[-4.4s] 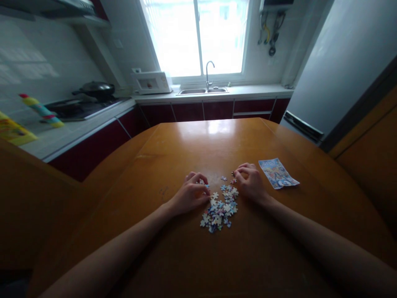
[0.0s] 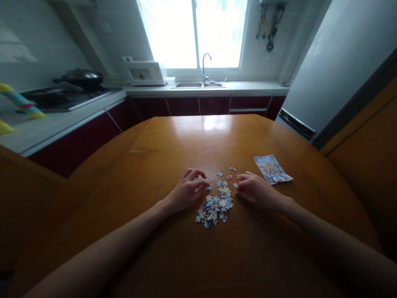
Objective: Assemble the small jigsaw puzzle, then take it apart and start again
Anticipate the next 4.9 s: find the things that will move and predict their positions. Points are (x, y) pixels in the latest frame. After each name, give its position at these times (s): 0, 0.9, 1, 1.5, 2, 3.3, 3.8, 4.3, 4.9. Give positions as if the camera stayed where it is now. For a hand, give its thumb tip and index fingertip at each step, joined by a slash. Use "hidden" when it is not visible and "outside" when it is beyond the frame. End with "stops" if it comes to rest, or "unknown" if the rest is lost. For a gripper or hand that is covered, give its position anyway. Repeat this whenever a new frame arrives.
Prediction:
left hand: (205, 187)/(210, 188) (202, 183)/(207, 184) (203, 184)/(207, 185) (204, 184)/(206, 186) (203, 184)/(206, 185) (209, 197)/(208, 197) (211, 201)/(215, 200) stops
right hand: (238, 192)/(240, 197) (214, 175)/(214, 179) (212, 175)/(212, 176) (231, 193)/(230, 196) (242, 184)/(241, 185) (230, 199)/(228, 203) (239, 209)/(236, 211) (232, 204)/(232, 210) (240, 202)/(234, 202)

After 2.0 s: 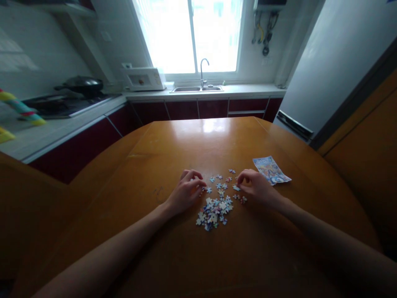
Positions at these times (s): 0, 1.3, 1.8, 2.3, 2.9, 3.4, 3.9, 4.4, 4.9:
left hand: (203, 186)/(206, 188) (209, 200)/(208, 200) (210, 204)/(215, 202) stops
right hand: (241, 185)/(240, 187) (230, 201)/(228, 205) (239, 211)/(236, 213) (232, 206)/(231, 212) (239, 204)/(234, 204) (227, 210)/(226, 215) (252, 198)/(253, 202) (233, 207)/(232, 213) (236, 197)/(233, 203)

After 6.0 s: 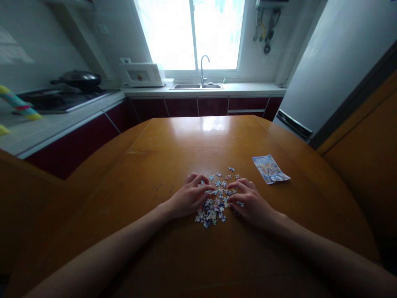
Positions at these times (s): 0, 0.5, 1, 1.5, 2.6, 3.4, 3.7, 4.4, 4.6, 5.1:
left hand: (209, 195)/(216, 191) (208, 194)/(212, 194) (208, 206)/(205, 209) (196, 207)/(200, 204) (187, 193)/(185, 195) (196, 227)/(198, 222) (191, 224)/(194, 226) (187, 234)/(192, 228) (191, 223)/(194, 221) (200, 207)/(200, 204)
right hand: (230, 203)/(229, 206) (233, 204)/(233, 209) (233, 200)/(233, 204) (237, 199)/(237, 203) (238, 198)/(237, 203) (215, 235)/(206, 228) (216, 239)/(210, 234) (215, 244)/(211, 234) (217, 239)/(221, 238) (222, 225)/(222, 227)

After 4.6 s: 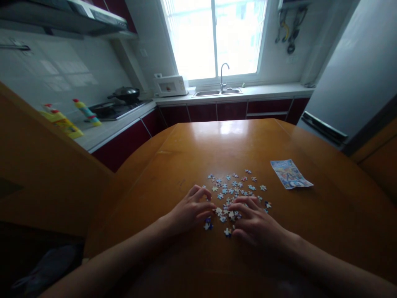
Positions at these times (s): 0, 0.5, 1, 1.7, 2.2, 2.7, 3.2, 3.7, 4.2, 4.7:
left hand: (210, 214)/(213, 213) (218, 202)/(218, 199) (216, 213)/(215, 212) (218, 210)/(219, 211) (224, 216)/(227, 212) (224, 213)/(226, 209) (227, 208)/(226, 204) (221, 194)/(221, 195) (209, 198)/(212, 197) (230, 206)/(229, 205)
right hand: (233, 231)/(237, 231) (238, 219)/(238, 221) (237, 218)/(230, 214) (239, 212)/(235, 214) (247, 214)/(246, 218) (247, 220)/(237, 217) (247, 208)/(235, 208) (247, 208)/(240, 209) (245, 214)/(229, 207) (247, 215)/(228, 206)

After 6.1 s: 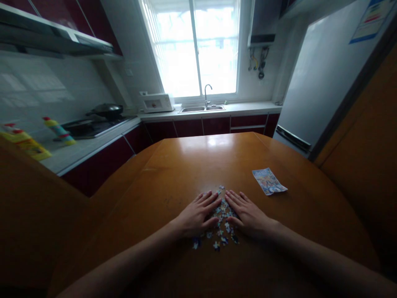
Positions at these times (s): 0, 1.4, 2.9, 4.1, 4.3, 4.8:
picture reference sheet: (269, 181) (269, 181) (266, 181) (213, 196) (215, 196) (225, 194)
pile of jigsaw pieces: (222, 217) (223, 258) (235, 274) (228, 265) stops
left hand: (217, 223)/(222, 200) (219, 265)/(224, 223) (227, 264)/(240, 237) (209, 204)/(211, 195) (211, 206)/(212, 196) (209, 199)/(212, 189)
right hand: (227, 220)/(224, 196) (232, 275)/(222, 221) (269, 192)/(271, 188) (221, 199)/(217, 202) (227, 193)/(222, 191) (232, 200)/(230, 196)

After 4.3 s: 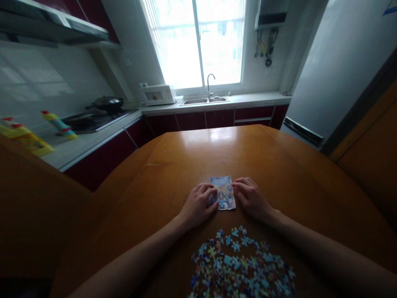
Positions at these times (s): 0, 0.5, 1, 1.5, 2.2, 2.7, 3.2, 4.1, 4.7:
picture reference sheet: (223, 193) (233, 191) (255, 185) (271, 180) (273, 181) (277, 183) stops
left hand: (218, 203)/(219, 192) (216, 196)/(219, 185) (214, 193)/(217, 185) (219, 201)/(222, 199) (217, 200)/(222, 198) (218, 200)/(223, 200) stops
right hand: (236, 189)/(230, 187) (240, 197)/(238, 193) (257, 190)/(254, 179) (269, 183)/(266, 180) (267, 187)/(262, 184) (250, 199)/(244, 200) (245, 204)/(240, 204) (239, 222)/(235, 226) (238, 227)/(233, 228)

